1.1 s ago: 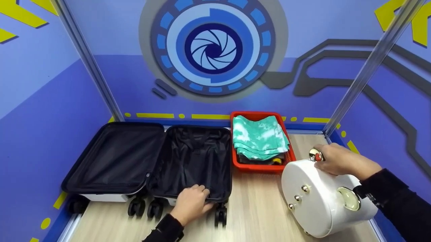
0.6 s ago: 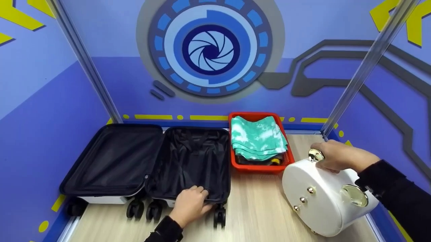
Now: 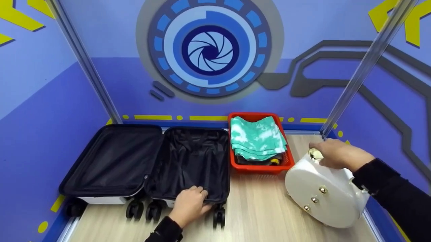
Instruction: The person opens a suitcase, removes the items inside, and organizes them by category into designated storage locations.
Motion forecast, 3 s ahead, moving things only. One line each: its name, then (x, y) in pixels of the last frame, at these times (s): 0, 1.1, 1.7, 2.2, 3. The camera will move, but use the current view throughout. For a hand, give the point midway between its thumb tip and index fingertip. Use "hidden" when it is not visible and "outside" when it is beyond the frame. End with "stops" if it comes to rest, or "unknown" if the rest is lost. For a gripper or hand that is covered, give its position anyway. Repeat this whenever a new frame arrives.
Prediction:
white round handbag with gold fittings: (326, 190) (322, 156) (321, 151) (318, 142) (316, 135)
right hand: (317, 160) (324, 145) (322, 140) (316, 129) (312, 120)

